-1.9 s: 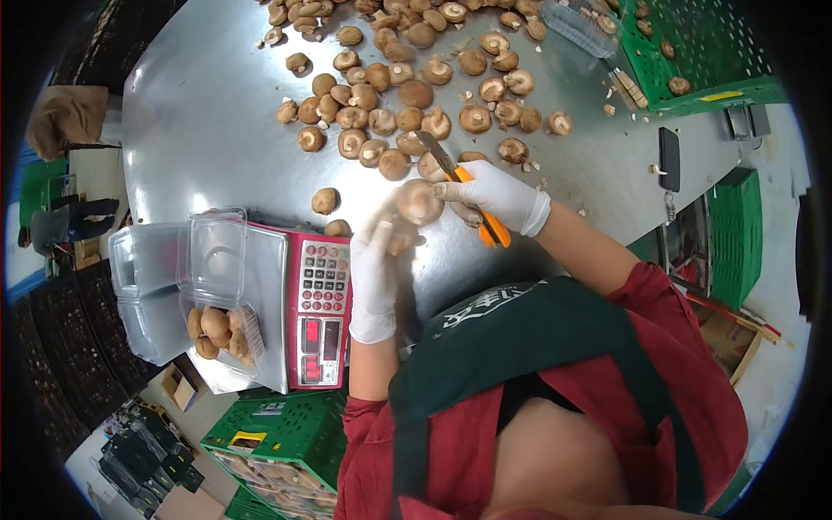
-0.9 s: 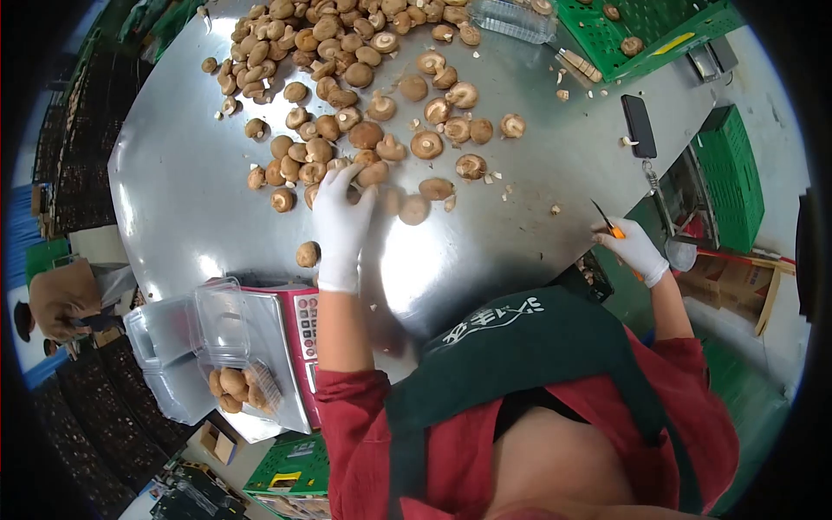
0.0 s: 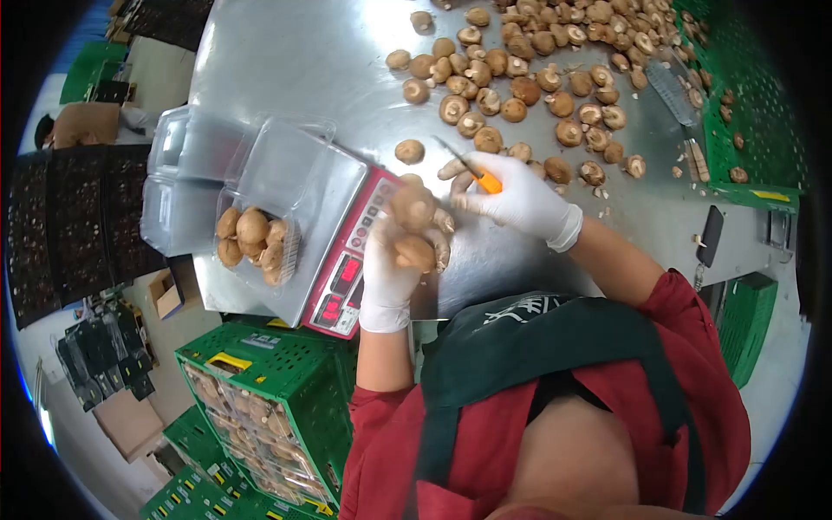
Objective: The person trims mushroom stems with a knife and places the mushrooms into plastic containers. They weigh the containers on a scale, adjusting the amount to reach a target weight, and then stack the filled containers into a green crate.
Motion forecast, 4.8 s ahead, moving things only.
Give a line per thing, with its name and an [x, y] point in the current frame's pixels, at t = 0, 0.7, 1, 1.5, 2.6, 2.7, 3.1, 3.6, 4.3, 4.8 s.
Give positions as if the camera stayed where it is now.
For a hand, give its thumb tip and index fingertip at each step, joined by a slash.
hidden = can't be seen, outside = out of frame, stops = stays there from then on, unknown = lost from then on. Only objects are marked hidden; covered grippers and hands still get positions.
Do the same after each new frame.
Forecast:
orange utility knife: [484, 177] [656, 302] [659, 279] [611, 147] [614, 180] [604, 180] [555, 182] [642, 266] [616, 108] [590, 201]
brown mushroom: hidden hidden hidden hidden [577, 165] [562, 166] [461, 195] [619, 264] hidden hidden
handful of brown mushrooms: [416, 227] [476, 110] hidden hidden hidden hidden hidden hidden hidden hidden
left hand: [382, 202]/[430, 193] [492, 113]/[485, 104] [481, 74]/[485, 61] [487, 113]/[481, 89] [573, 159]/[570, 159] [556, 160]/[554, 154] [426, 183]/[468, 182] [549, 218]/[548, 191] [499, 156]/[522, 124] [511, 143]/[514, 126]
right hand: [451, 207]/[440, 181] [640, 308]/[643, 294] [643, 284]/[641, 269] [601, 148]/[602, 125] [591, 175]/[584, 153] [576, 169]/[568, 152] [521, 178]/[506, 179] [621, 266]/[619, 252] [619, 117]/[605, 79] [590, 192]/[575, 173]

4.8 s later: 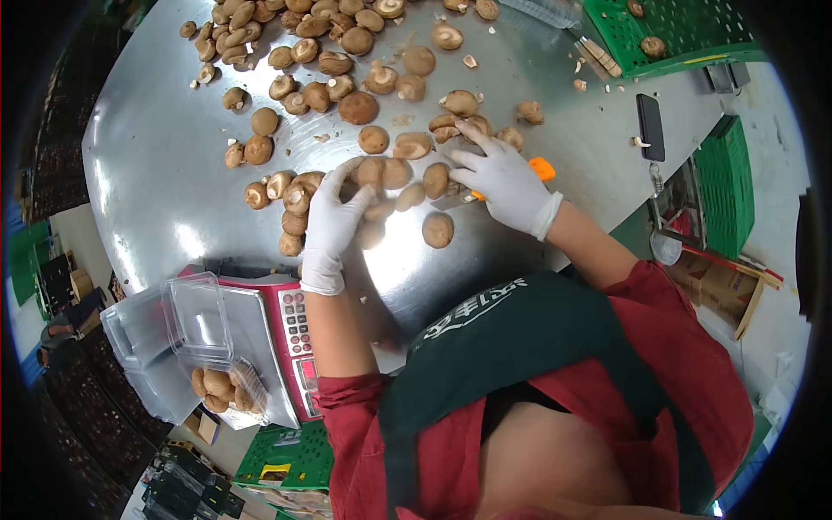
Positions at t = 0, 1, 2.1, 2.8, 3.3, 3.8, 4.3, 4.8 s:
orange utility knife: [486, 192] [442, 184] [431, 213] [365, 268] [278, 360] [277, 346] [283, 336] [300, 363]
handful of brown mushrooms: [374, 188] [344, 242] [207, 379] [207, 387] [207, 387] hidden hidden hidden
brown mushroom: hidden hidden hidden [192, 377] [192, 377] [192, 377] [164, 398] [166, 407]
left hand: [369, 186]/[365, 161] [304, 230]/[319, 208] [193, 394]/[181, 387] [218, 466]/[202, 452] [200, 428]/[194, 415] [207, 396]/[196, 389] [170, 405]/[155, 394] [152, 422]/[149, 403]
right hand: [482, 181]/[454, 172] [432, 182]/[400, 169] [441, 207]/[385, 202] [372, 281]/[323, 274] [270, 375]/[261, 371] [261, 369]/[257, 352] [271, 360]/[267, 350] [280, 382]/[293, 376]

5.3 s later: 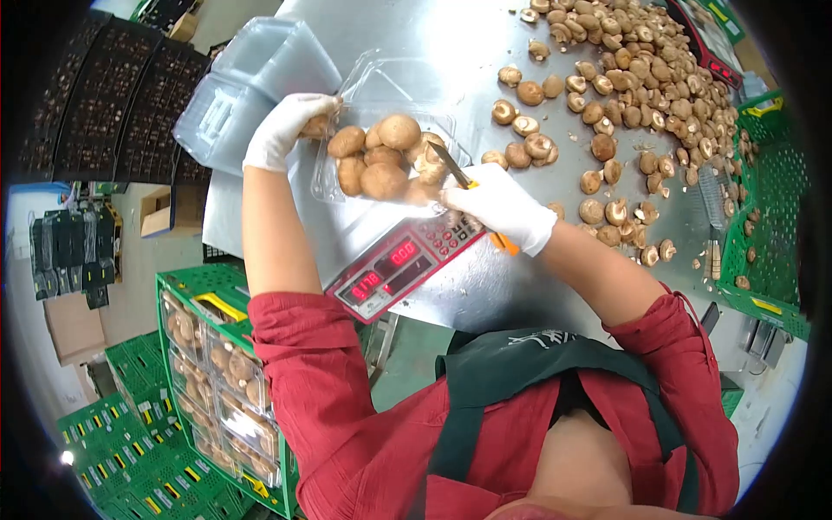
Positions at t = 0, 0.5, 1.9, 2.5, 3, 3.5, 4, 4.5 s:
orange utility knife: [476, 196] [503, 158] [480, 277] [443, 310] [574, 266] [626, 261] [616, 263] [643, 272]
clear plastic clamshell container: [387, 140] [390, 136] [346, 277] [261, 501] [249, 488] [249, 488] [249, 488] hidden
clear plastic clamshell container: hidden hidden hidden hidden hidden [229, 95] [235, 88] [378, 158]
brown mushroom: [316, 125] [285, 158] [352, 375] [291, 512] hidden hidden hidden hidden
left hand: [335, 99]/[343, 110] [284, 149]/[293, 131] [341, 375]/[298, 338] [274, 518]/outside [171, 357]/[155, 348] [202, 139]/[201, 135] [210, 135]/[203, 129] [402, 219]/[384, 224]
right hand: [442, 196]/[445, 212] [471, 137]/[470, 157] [441, 255]/[438, 249] [396, 292]/[383, 289] [549, 238]/[534, 235] [614, 233]/[603, 233] [597, 222]/[585, 222] [634, 251]/[621, 245]

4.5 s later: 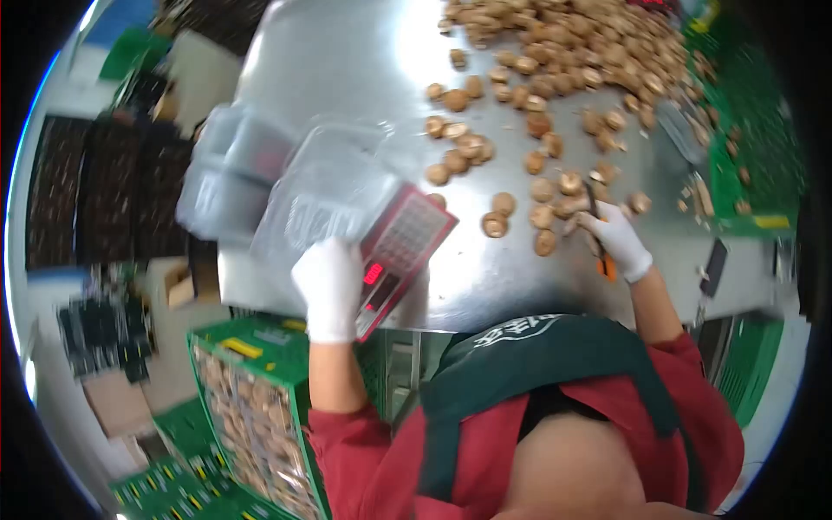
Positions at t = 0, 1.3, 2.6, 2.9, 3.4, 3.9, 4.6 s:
orange utility knife: [598, 231] hidden [668, 164] [630, 122] [657, 150] [670, 191] [626, 157]
left hand: [347, 245]/[337, 252] [546, 71]/[547, 38] [549, 132]/[565, 119] [557, 132]/[569, 116] [584, 136]/[584, 131] [614, 150]/[615, 138] [609, 152]/[606, 156]
right hand: [580, 213]/[567, 212] [574, 51]/[556, 26] [659, 155]/[661, 144] [620, 116]/[621, 119] [644, 135]/[633, 139] [656, 179]/[656, 162] [613, 151]/[611, 141]

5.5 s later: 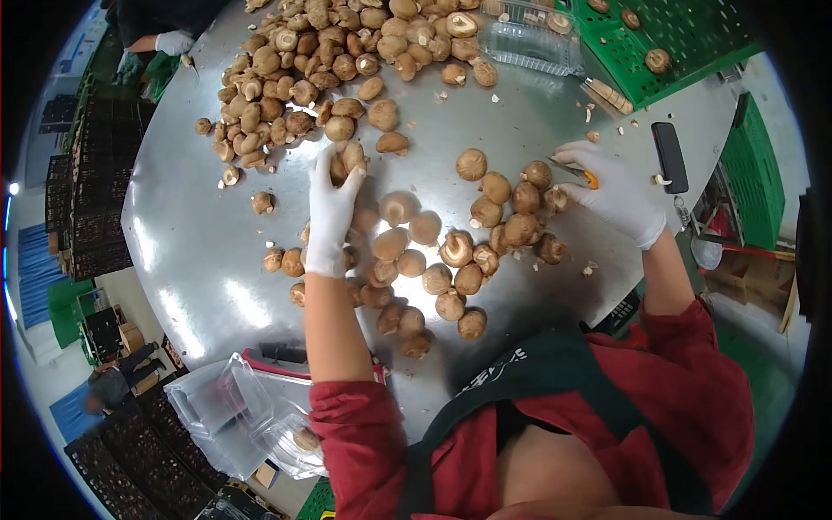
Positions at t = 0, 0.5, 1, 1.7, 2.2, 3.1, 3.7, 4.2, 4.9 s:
orange utility knife: [588, 178] [475, 256] [482, 333] [499, 329] [495, 294] [532, 239] [491, 169] [480, 174] [531, 195]
handful of brown mushrooms: [346, 161] [375, 262] [434, 322] [441, 323] [354, 394] [298, 444] stops
handful of brown mushrooms: hidden hidden hidden hidden hidden [308, 259] [352, 277] [400, 269] [401, 320]
brown mushroom: hidden hidden hidden hidden hidden [463, 172] [470, 177] [464, 189] hidden
left hand: [360, 168]/[343, 148] [325, 290]/[369, 249] [452, 353]/[436, 309] [457, 363]/[433, 319] [372, 409]/[327, 414] [325, 270]/[306, 248] [323, 309]/[336, 259] [408, 271]/[401, 255] [379, 313]/[393, 284]
right hand: [566, 189]/[561, 159] [443, 273]/[425, 257] [463, 347]/[451, 331] [469, 335]/[437, 307] [486, 286]/[453, 258] [523, 239]/[497, 206] [490, 169]/[461, 154] [463, 190]/[464, 176] [519, 209]/[508, 189]

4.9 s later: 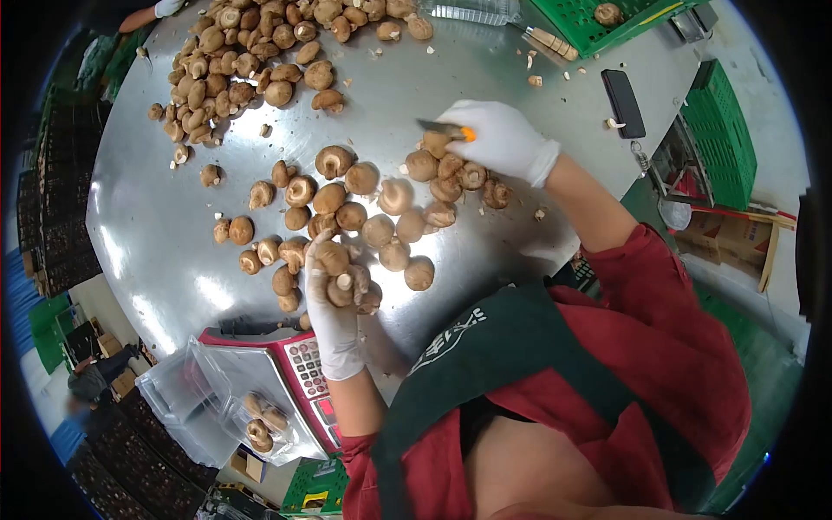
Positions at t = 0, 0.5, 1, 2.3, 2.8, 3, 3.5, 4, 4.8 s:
orange utility knife: [465, 133] [461, 156] [415, 231] [504, 230] [502, 225] [484, 258] [479, 273] [412, 233] [500, 132]
handful of brown mushrooms: [339, 270] [345, 247] [370, 288] [457, 336] [460, 337] [436, 328] [249, 468] [248, 431] [256, 425]
brown mushroom: [439, 140] [410, 176] [518, 170] stops
left hand: [314, 263]/[330, 235] [352, 248]/[327, 210] [392, 281]/[367, 237] [434, 322]/[453, 299] [446, 330]/[453, 295] [422, 318]/[422, 284] [248, 454]/[231, 460] [234, 432]/[217, 435] [422, 274]/[431, 241]
right hand: [453, 147]/[441, 128] [424, 168]/[405, 165] [381, 276]/[373, 236] [491, 232]/[484, 208] [482, 233]/[477, 204] [462, 261]/[460, 240] [453, 273]/[428, 257] [394, 241]/[374, 229] [500, 129]/[473, 111]

